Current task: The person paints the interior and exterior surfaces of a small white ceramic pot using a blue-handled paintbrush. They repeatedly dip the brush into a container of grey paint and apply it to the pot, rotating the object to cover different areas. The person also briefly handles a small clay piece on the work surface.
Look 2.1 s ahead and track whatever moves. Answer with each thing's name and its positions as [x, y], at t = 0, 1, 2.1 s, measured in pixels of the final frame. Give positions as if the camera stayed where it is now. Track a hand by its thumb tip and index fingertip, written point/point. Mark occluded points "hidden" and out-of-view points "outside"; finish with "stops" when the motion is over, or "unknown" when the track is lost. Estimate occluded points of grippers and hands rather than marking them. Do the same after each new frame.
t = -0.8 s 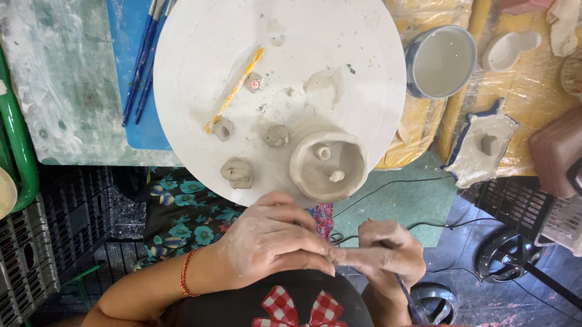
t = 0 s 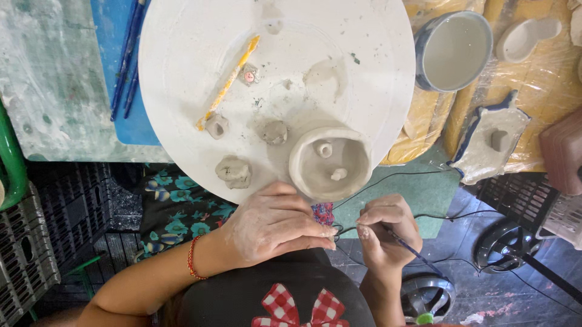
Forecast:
blue-handled paintbrush: [411, 249] [397, 244] [395, 207]
right hand: [356, 218]/[365, 218] [346, 197]/[357, 200] [346, 198]/[372, 194]

